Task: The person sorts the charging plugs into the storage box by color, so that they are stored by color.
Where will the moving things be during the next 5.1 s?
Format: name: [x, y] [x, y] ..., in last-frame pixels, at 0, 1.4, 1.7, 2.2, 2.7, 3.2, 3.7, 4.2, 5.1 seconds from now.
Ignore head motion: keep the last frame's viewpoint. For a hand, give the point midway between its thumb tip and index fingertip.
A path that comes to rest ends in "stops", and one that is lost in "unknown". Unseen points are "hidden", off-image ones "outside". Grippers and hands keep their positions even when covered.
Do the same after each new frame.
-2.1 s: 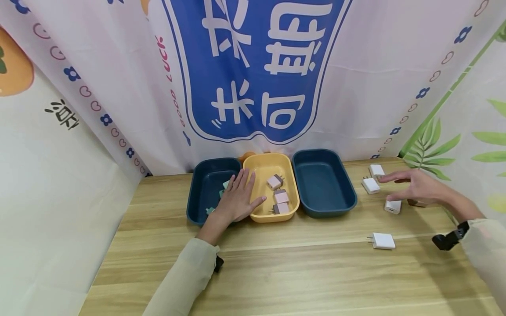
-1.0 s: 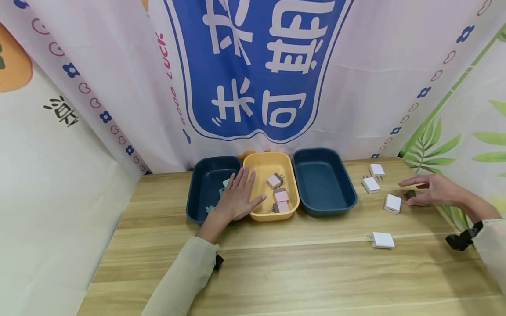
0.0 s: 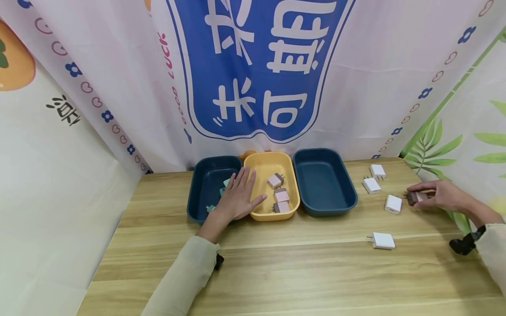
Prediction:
pink charging plug: [417, 197] [415, 191] [410, 187] [399, 182] [384, 179] [370, 177] [359, 177] [342, 177] [317, 179]
right hand: [402, 198] [399, 191] [396, 187] [386, 183] [371, 180] [358, 178] [346, 178] [330, 179] [304, 181]

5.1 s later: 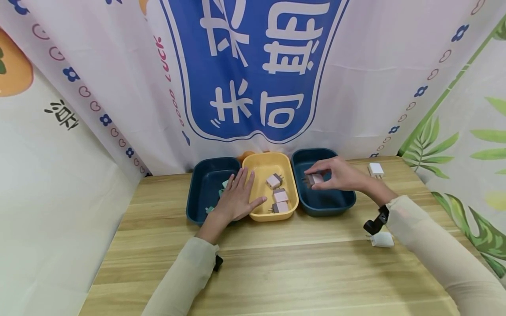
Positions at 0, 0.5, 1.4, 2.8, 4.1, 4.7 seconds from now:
pink charging plug: [315, 179] [302, 180] [282, 182] [259, 195] stops
right hand: [302, 181] [289, 182] [270, 184] [274, 183] [329, 186] [350, 196]

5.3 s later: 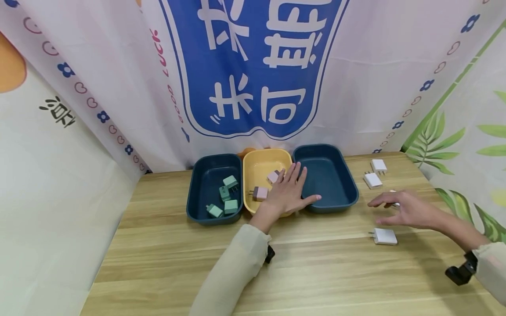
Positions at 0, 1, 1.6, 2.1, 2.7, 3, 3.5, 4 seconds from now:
white charging plug: [385, 236] [385, 236] [383, 235] [381, 229] [382, 215] [379, 206] [370, 193] [356, 183]
right hand: [364, 214] [371, 233] [371, 237] [370, 231] [371, 216] [369, 208] [360, 194] [346, 184]

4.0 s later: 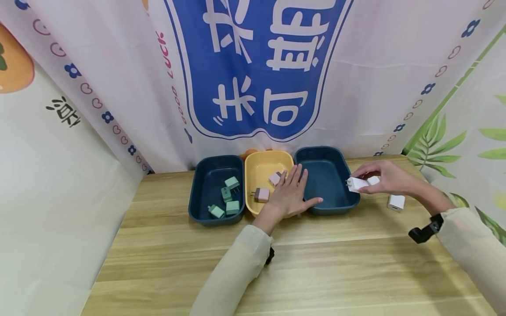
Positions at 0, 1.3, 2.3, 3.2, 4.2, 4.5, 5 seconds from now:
white charging plug: [357, 184] [331, 170] [322, 169] [319, 175] stops
right hand: [347, 185] [321, 171] [311, 169] [316, 164] [333, 163] [341, 163] [356, 170]

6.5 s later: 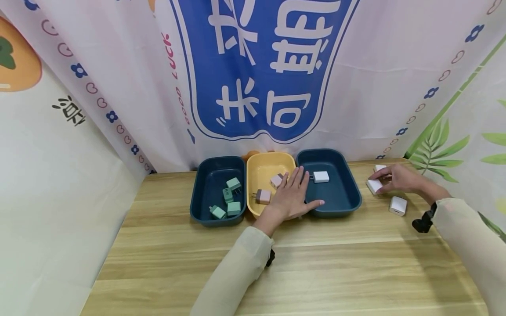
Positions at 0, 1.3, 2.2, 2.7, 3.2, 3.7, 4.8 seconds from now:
white charging plug: [375, 185] [376, 185] [369, 176] [364, 172] [355, 169] [347, 167] [340, 167]
right hand: [364, 188] [365, 185] [360, 176] [355, 172] [347, 169] [339, 166] [332, 167]

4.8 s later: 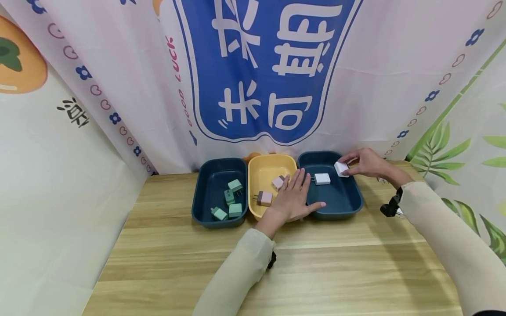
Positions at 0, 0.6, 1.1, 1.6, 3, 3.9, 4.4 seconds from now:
white charging plug: [342, 169] [336, 181] stops
right hand: [333, 169] [335, 167] [344, 167] [354, 174] [380, 195] [388, 205] [389, 207]

